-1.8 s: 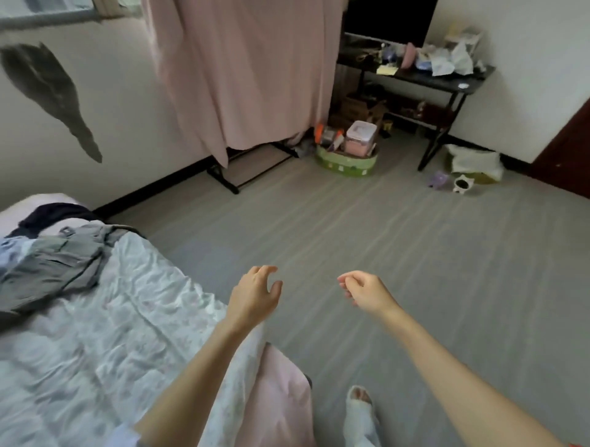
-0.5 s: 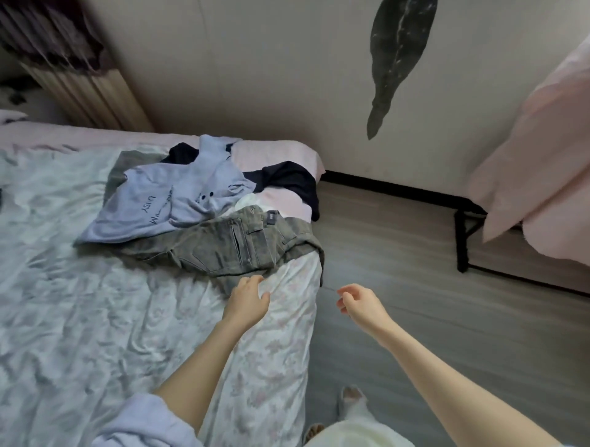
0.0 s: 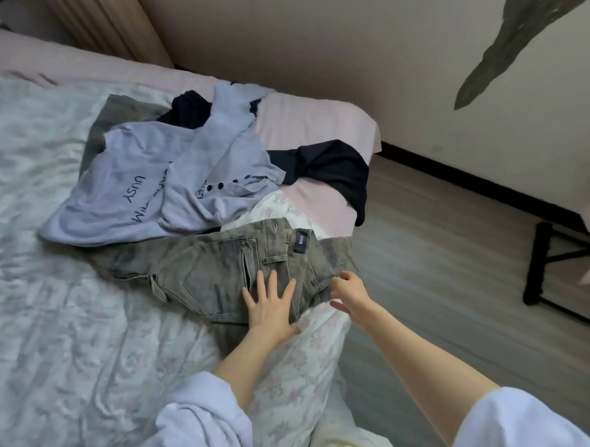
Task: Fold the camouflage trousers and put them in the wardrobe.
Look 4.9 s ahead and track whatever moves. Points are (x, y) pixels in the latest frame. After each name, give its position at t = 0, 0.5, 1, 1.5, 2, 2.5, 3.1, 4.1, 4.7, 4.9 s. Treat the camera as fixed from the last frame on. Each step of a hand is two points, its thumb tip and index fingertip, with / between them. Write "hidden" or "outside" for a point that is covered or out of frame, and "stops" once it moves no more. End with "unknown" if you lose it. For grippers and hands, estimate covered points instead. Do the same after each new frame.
camouflage trousers: (235, 272) (232, 267) (240, 306) hidden hidden hidden hidden hidden hidden hidden
left hand: (301, 322)/(290, 273) (281, 299)/(288, 279) (207, 269)/(218, 269) unknown
right hand: (334, 282)/(337, 273) (314, 269)/(318, 272) (324, 291)/(332, 295) unknown

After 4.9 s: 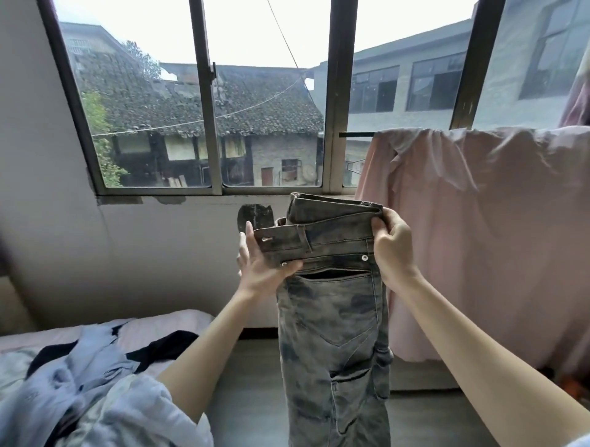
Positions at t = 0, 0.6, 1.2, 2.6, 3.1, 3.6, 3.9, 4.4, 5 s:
camouflage trousers: (334, 327) (346, 335) (253, 341) outside outside outside outside outside outside
left hand: (307, 260)/(251, 219) (313, 240)/(307, 217) (188, 264)/(178, 235) outside outside outside outside outside outside
right hand: (374, 218)/(362, 209) (421, 232)/(406, 211) (281, 199)/(274, 182) outside outside outside outside outside outside

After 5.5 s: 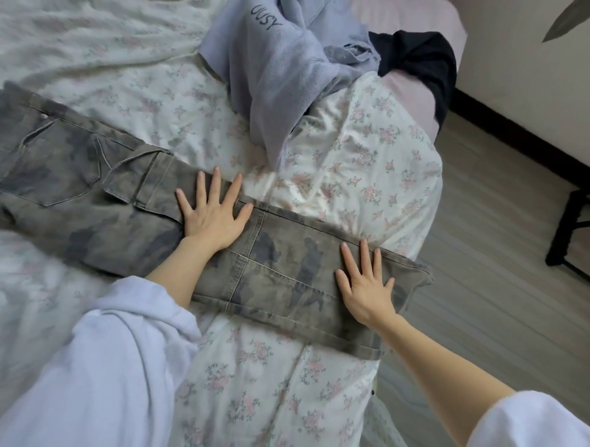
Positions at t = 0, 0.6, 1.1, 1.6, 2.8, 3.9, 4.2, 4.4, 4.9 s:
camouflage trousers: (194, 226) (179, 230) (188, 231) (208, 237) (407, 308) (275, 297) (226, 274) (204, 267) (169, 231)
left hand: (249, 203)/(236, 172) (169, 212)/(151, 187) (173, 210)/(159, 190) (335, 298)/(325, 266) (495, 305)/(497, 296) (343, 330)/(328, 280) (230, 341)/(238, 289) (174, 285)/(154, 255) (70, 256)/(28, 260)
right hand: (337, 269)/(341, 243) (205, 225)/(198, 193) (210, 228)/(206, 204) (371, 321)/(364, 294) (477, 323)/(479, 298) (417, 266)/(376, 237) (285, 237)/(267, 162) (232, 188)/(234, 189) (125, 105)/(153, 112)

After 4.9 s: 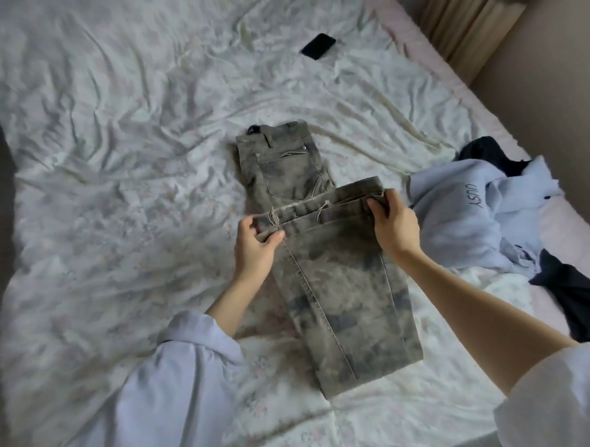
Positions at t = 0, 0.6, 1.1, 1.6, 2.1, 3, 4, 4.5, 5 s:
camouflage trousers: (332, 263) (307, 203) (301, 207) (307, 210) (310, 219) (314, 270) (327, 263) (321, 259) (307, 240)
left hand: (280, 233)/(262, 218) (242, 106)/(217, 103) (294, 239)/(271, 241) (296, 271)/(294, 281) (292, 290)/(277, 278) (327, 412)/(326, 340) (300, 328)/(309, 319) (309, 293)/(293, 299) (274, 232)/(252, 221)
right hand: (374, 196)/(380, 206) (313, 101)/(323, 91) (353, 238)/(359, 221) (360, 261)/(365, 265) (367, 275)/(374, 244) (386, 389)/(352, 344) (383, 315)/(377, 302) (372, 253)/(378, 262) (334, 240)/(352, 213)

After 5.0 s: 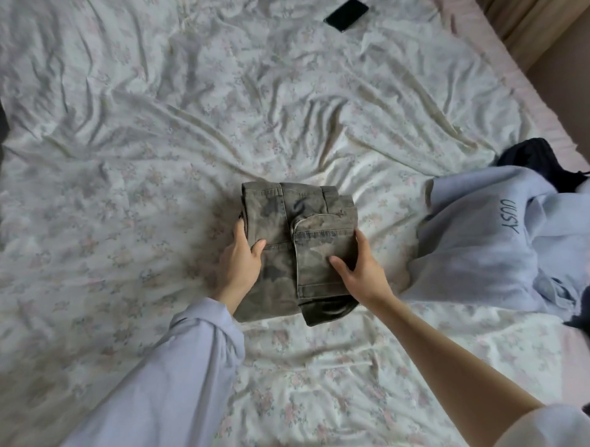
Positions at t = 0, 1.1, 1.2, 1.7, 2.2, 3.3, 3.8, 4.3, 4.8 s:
camouflage trousers: (298, 251) (169, 213) (56, 200) hidden hidden hidden hidden hidden hidden
left hand: (262, 237)/(240, 220) outside/(26, 197) outside unknown
right hand: (328, 256)/(355, 225) (222, 200)/(241, 194) (101, 173)/(146, 143) unknown

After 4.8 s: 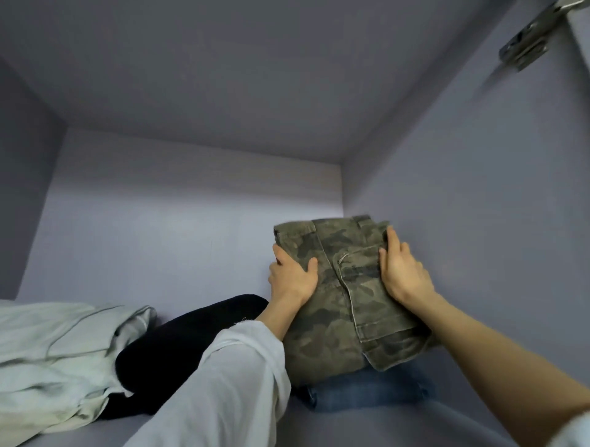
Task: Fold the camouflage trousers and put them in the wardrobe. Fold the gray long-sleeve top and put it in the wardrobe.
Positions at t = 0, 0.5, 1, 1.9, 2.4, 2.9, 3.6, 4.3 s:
camouflage trousers: (346, 300) (345, 348) (406, 365) hidden hidden hidden hidden hidden
left hand: (313, 258)/(273, 243) (331, 329)/(316, 322) (273, 370)/(263, 313) unknown
right hand: (382, 246)/(389, 227) (354, 326)/(353, 317) (344, 362)/(327, 331) unknown

